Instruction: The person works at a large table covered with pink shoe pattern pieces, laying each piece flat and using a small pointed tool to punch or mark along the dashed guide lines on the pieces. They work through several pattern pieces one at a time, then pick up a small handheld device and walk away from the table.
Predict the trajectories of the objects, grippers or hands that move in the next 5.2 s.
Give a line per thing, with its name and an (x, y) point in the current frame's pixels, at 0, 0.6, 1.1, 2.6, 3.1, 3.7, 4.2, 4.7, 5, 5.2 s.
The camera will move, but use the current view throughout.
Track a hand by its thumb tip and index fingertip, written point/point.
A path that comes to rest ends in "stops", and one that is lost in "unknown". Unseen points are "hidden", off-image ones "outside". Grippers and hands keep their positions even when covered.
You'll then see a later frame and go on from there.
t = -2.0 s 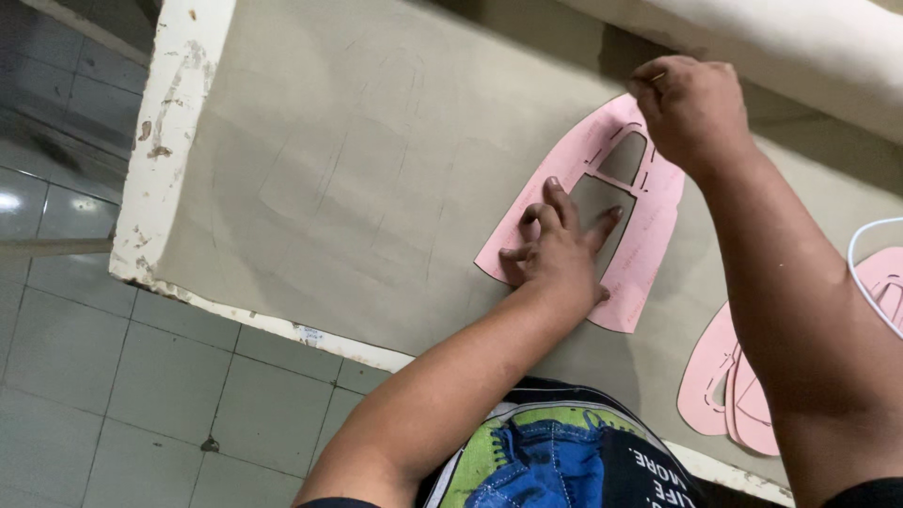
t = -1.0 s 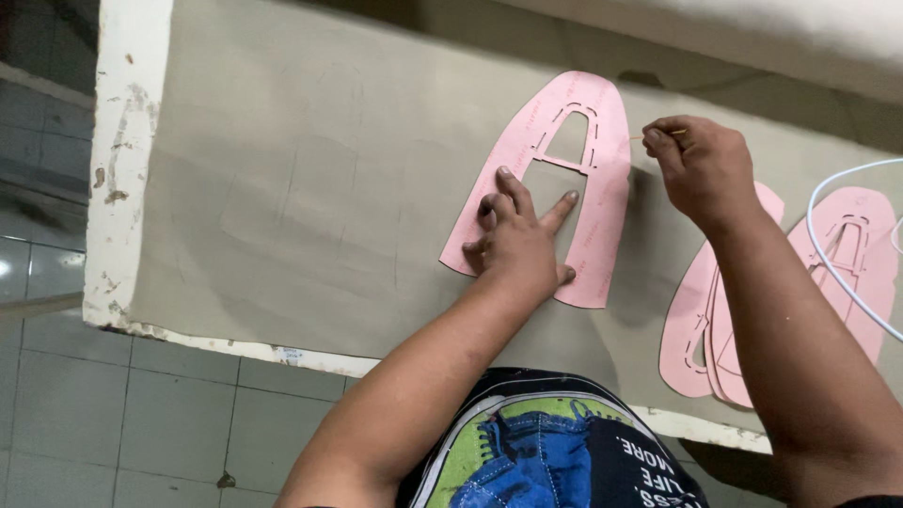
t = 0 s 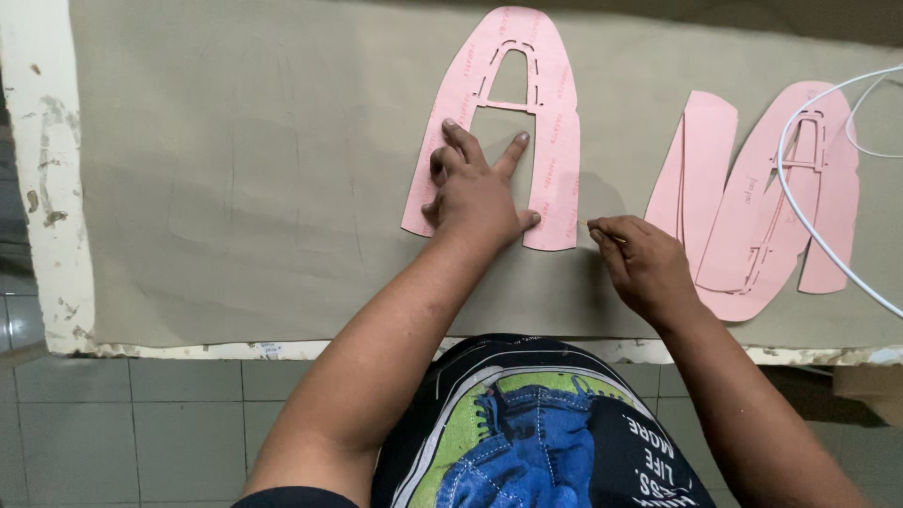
thin pointed marking tool: (594, 227) (585, 250) (554, 252) (557, 103) (567, 112) (562, 102) (562, 59) (531, 65) (519, 79) (533, 75)
left hand: (539, 224)/(525, 134) (535, 222)/(502, 125) (532, 221)/(467, 125) (451, 177)/(464, 124) (460, 168)/(470, 118) (461, 167)/(471, 105) (459, 173)/(473, 110) (459, 189)/(473, 109) (456, 186)/(473, 109) (457, 168)/(473, 112)
right hand: (597, 238)/(596, 233) (585, 257)/(585, 253) (559, 265)/(554, 252) (555, 112)/(560, 106) (559, 114)/(561, 112) (555, 103)/(559, 100) (552, 57)/(558, 57) (519, 69)/(522, 66) (517, 81)/(519, 78) (527, 74)/(531, 71)

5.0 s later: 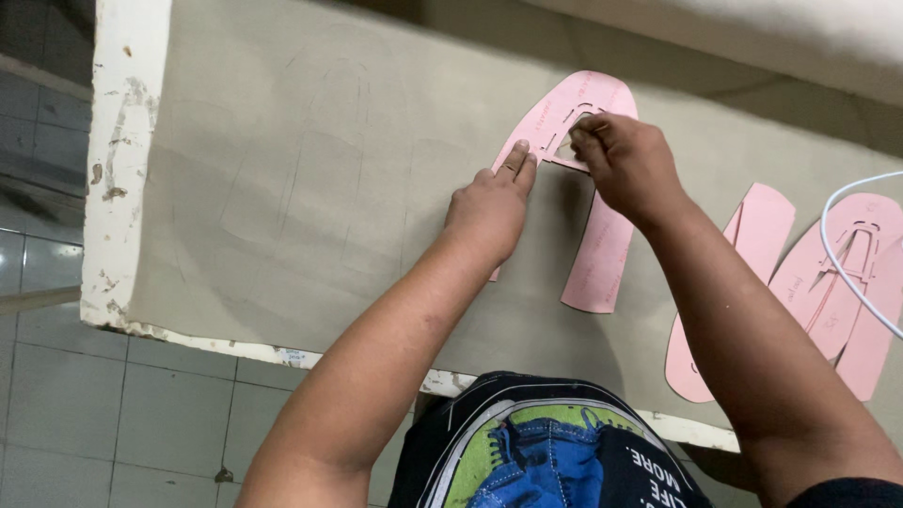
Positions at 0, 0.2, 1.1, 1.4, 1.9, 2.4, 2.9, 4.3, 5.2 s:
thin pointed marking tool: (578, 134) (593, 132) (562, 160) (562, 159) (540, 198) (514, 286) (470, 271) (571, 154) (634, 151)
left hand: (497, 224)/(526, 153) (500, 207)/(525, 156) (501, 201)/(525, 157) (494, 201)/(524, 158) (489, 207)/(529, 153) (480, 222)/(532, 150) (472, 243)/(531, 152) (506, 193)/(534, 154) (503, 208)/(551, 159)
right hand: (576, 136)/(579, 133) (587, 131)/(591, 129) (559, 163)/(563, 156) (559, 164)/(560, 157) (539, 215)/(538, 204) (519, 296)/(513, 283) (486, 294)/(468, 276) (573, 153)/(574, 149) (630, 146)/(633, 146)

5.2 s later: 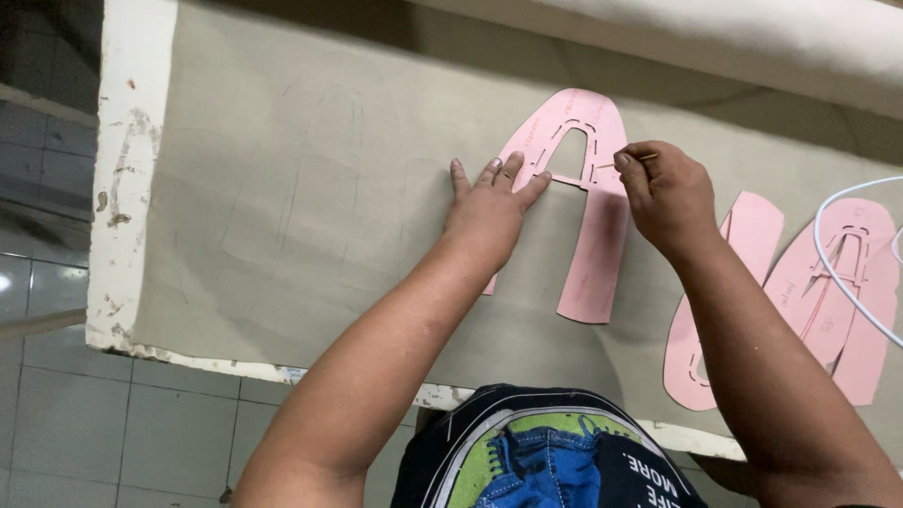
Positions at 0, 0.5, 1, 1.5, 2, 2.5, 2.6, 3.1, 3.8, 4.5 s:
thin pointed marking tool: (625, 162) (619, 167) (607, 178) (620, 139) (621, 126) (617, 122) (619, 124) (587, 118) (580, 123) (563, 144)
left hand: (499, 222)/(544, 172) (516, 218)/(557, 177) (517, 218)/(557, 176) (513, 226)/(558, 178) (516, 221)/(557, 177) (517, 223)/(558, 177) (517, 224)/(558, 177) (518, 223)/(559, 178) (511, 229)/(557, 177) (505, 203)/(521, 174)
right hand: (620, 158)/(623, 157) (613, 165)/(617, 162) (606, 172)/(610, 168) (612, 140)/(615, 138) (614, 123)/(617, 123) (607, 120)/(613, 121) (610, 118)/(615, 120) (586, 110)/(589, 111) (570, 123)/(576, 121) (556, 146)/(561, 145)

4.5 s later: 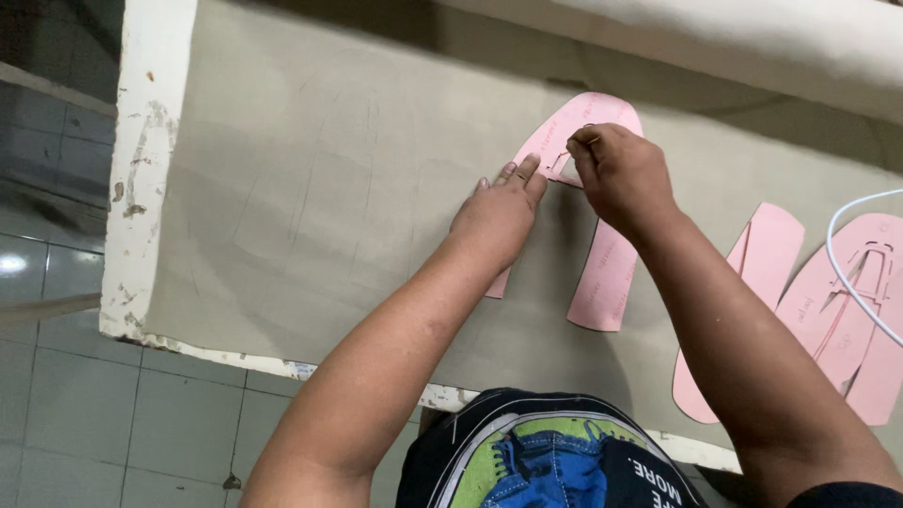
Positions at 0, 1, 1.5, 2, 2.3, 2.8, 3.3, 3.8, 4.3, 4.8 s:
pink U-shaped shoe pattern piece: (574, 183) (574, 183) (574, 183) (574, 183) (574, 183) (568, 176) (609, 221) (805, 487) (664, 327) (658, 323)
thin pointed marking tool: (578, 147) (568, 163) (652, 189) (630, 186) (659, 220) (709, 311) (758, 311) (808, 386) (733, 323) (730, 322)
left hand: (517, 204)/(534, 175) (515, 204)/(535, 182) (510, 206)/(553, 175) (506, 203)/(549, 174) (494, 213)/(540, 169) (484, 243)/(445, 189) (490, 286)/(496, 272) (613, 298)/(642, 315) (574, 292)/(580, 234) (582, 318)/(587, 261)
right hand: (571, 149)/(576, 148) (561, 161)/(566, 157) (656, 182)/(649, 184) (625, 181)/(626, 180) (656, 228)/(649, 213) (682, 328)/(697, 296) (761, 316)/(751, 300) (848, 336)/(774, 333) (723, 323)/(722, 316) (717, 320)/(723, 312)

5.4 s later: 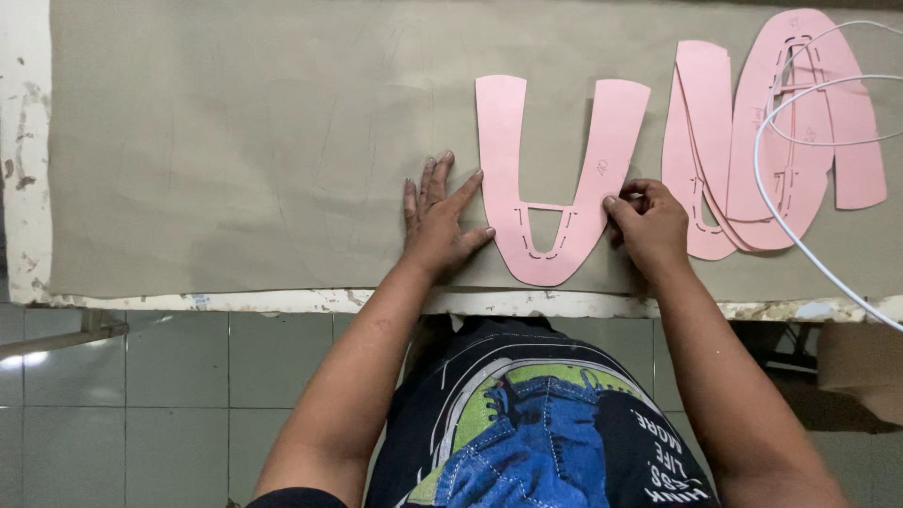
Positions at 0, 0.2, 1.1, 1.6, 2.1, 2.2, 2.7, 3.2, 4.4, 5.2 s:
thin pointed marking tool: (628, 199) (629, 200) (628, 199) (542, 170) (502, 203) (500, 195) (499, 107) (501, 80) (549, 129) (552, 209)
left hand: (492, 236)/(479, 173) (493, 234)/(482, 172) (497, 241)/(497, 192) (523, 248)/(509, 208) (530, 251)/(518, 220) (528, 249)/(521, 224) (519, 220)/(522, 200) (515, 188)/(494, 135) (510, 249)/(510, 146) (511, 244)/(504, 141)
right hand: (610, 200)/(621, 193) (610, 200)/(622, 194) (609, 201)/(623, 196) (538, 175)/(540, 172) (497, 203)/(498, 202) (494, 190)/(496, 189) (493, 120)/(495, 118) (495, 80)/(496, 80) (546, 135)/(550, 136) (557, 206)/(555, 204)

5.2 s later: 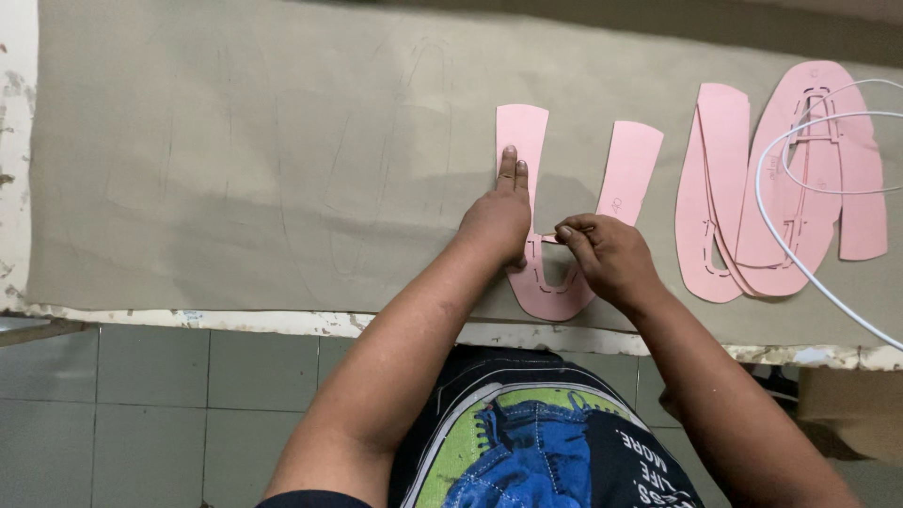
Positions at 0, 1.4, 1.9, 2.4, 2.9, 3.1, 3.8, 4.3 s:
thin pointed marking tool: (559, 234) (560, 286) (584, 249) (609, 241) (596, 239) (598, 242) (622, 173) (627, 127)
left hand: (514, 266)/(514, 161) (517, 262)/(508, 156) (518, 264)/(510, 156) (517, 236)/(520, 200) (542, 240)/(556, 234) (545, 243)/(557, 237) (542, 275)/(594, 231) (537, 283)/(598, 229)
right hand: (564, 233)/(562, 229) (565, 286)/(563, 281) (582, 258)/(586, 254) (610, 243)/(606, 239) (599, 238)/(599, 236) (605, 242)/(601, 237) (616, 171)/(617, 170) (628, 124)/(627, 125)

